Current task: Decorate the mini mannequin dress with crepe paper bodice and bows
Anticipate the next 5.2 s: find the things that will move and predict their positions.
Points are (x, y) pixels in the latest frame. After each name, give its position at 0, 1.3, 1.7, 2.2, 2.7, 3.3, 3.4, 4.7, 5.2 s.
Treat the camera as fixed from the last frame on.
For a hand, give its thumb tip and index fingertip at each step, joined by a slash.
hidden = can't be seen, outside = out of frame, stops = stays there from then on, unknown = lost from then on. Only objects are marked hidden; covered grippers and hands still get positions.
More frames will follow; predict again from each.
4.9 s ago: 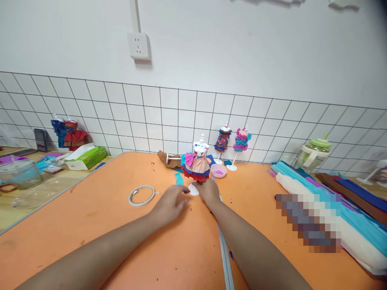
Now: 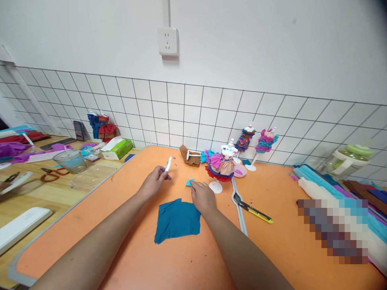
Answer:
dark teal crepe paper piece: (177, 220) (177, 220) (177, 220) (177, 220) (183, 217) (189, 215) (189, 214) (193, 231) (192, 223)
small light blue crepe paper scrap: (190, 183) (192, 169) hidden hidden hidden hidden hidden hidden hidden
yellow and black thread snips: (254, 212) (254, 212) (254, 212) (254, 212) (254, 212) (254, 212) (254, 212) (249, 213) (222, 227)
thin white tape roll: (168, 166) (167, 178) stops
left hand: (166, 173)/(168, 174) (196, 176)/(193, 175) (198, 167)/(194, 165) (183, 167)/(184, 166) (186, 214)/(191, 211) (180, 219)/(186, 197) (180, 218)/(186, 197) (193, 212)/(190, 208) (196, 205)/(198, 203)
right hand: (192, 188)/(189, 182) (208, 198)/(203, 197) (207, 197)/(201, 196) (207, 197)/(201, 196) (191, 226)/(186, 217) (203, 224)/(195, 215) (204, 223)/(196, 215) (255, 218)/(255, 220) (218, 223)/(219, 231)

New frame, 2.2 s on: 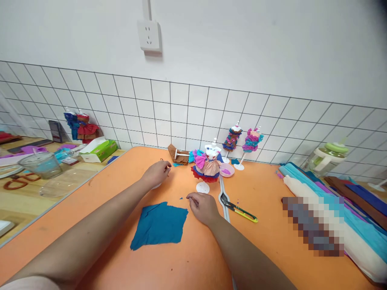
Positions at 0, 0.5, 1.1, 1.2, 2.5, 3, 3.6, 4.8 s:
dark teal crepe paper piece: (160, 225) (167, 222) (174, 218) (174, 218) (177, 235) (175, 227) (183, 233) (183, 241)
yellow and black thread snips: (241, 211) (241, 211) (241, 211) (241, 211) (234, 213) (206, 230) (201, 239) hidden
left hand: (168, 169)/(170, 167) (169, 218)/(175, 214) (162, 224)/(170, 200) (163, 223)/(170, 200) (175, 216)/(174, 212) (178, 209)/(181, 207) (183, 212)/(186, 211) (185, 217)/(190, 214)
right hand: (192, 199)/(187, 199) (174, 231)/(169, 222) (186, 228)/(179, 219) (187, 227)/(180, 218) (240, 219)/(240, 220) (201, 227)/(203, 234) (197, 227)/(194, 237) (192, 231)/(191, 235)

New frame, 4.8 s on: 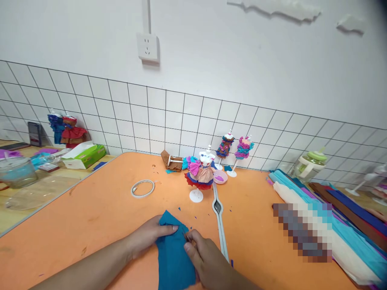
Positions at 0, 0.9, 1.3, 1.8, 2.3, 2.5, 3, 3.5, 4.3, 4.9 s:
dark teal crepe paper piece: (175, 255) (173, 266) (175, 263) (175, 268) (176, 268) (175, 271) (177, 272) (176, 273) (178, 283) (178, 288)
left hand: (179, 228)/(184, 224) (180, 239)/(188, 233) (181, 234)/(189, 229) (184, 239)/(187, 242) (185, 234)/(185, 240) (186, 239)/(185, 244) (187, 241)/(188, 245) (185, 230)/(183, 237) (187, 240)/(185, 247) (188, 242)/(183, 250)

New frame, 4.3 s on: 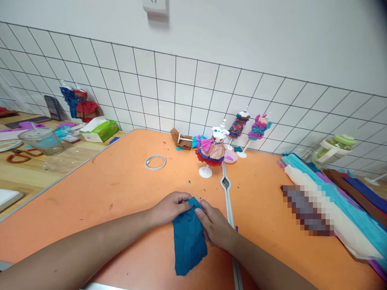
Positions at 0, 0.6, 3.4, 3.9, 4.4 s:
dark teal crepe paper piece: (189, 237) (189, 240) (190, 206) (188, 200) (187, 198)
left hand: (197, 206)/(194, 211) (197, 208)/(192, 214) (183, 213)/(191, 199) (183, 211)/(188, 192) (189, 218)/(189, 190)

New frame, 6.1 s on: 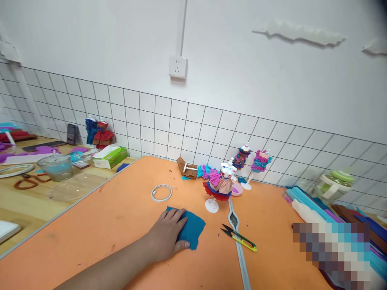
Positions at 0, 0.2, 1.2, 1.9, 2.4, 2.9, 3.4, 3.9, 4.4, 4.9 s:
dark teal crepe paper piece: (189, 227) (193, 229) (197, 224) (197, 227) (195, 231) (195, 222) (194, 224) (197, 224) (197, 229) (195, 226)
left hand: (191, 247)/(190, 220) (193, 240)/(193, 221) (176, 230)/(175, 232) (186, 245)/(191, 231) (181, 249)/(195, 232) (183, 237)/(181, 240) (189, 250)/(188, 245) (189, 250)/(189, 240) (184, 240)/(185, 242) (184, 234)/(183, 236)

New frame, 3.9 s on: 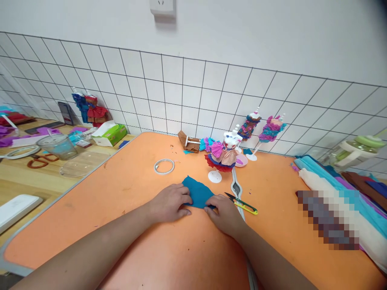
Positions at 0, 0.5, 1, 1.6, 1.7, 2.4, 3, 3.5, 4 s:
dark teal crepe paper piece: (198, 193) (198, 197) (196, 195) (195, 194) (195, 194) (193, 194) (192, 195) (187, 196) (182, 268)
left hand: (191, 214)/(191, 206) (186, 206)/(187, 208) (185, 202)/(185, 203) (182, 193)/(180, 196) (181, 195)/(178, 196) (197, 225)/(196, 197) (195, 228)/(195, 196) (199, 196)/(201, 218) (183, 258)/(163, 272)
right hand: (206, 207)/(204, 209) (208, 212)/(205, 209) (208, 202)/(209, 210) (206, 197)/(210, 205) (207, 199)/(212, 208) (205, 206)/(201, 202) (204, 209)/(205, 211) (206, 204)/(205, 207) (188, 261)/(176, 232)

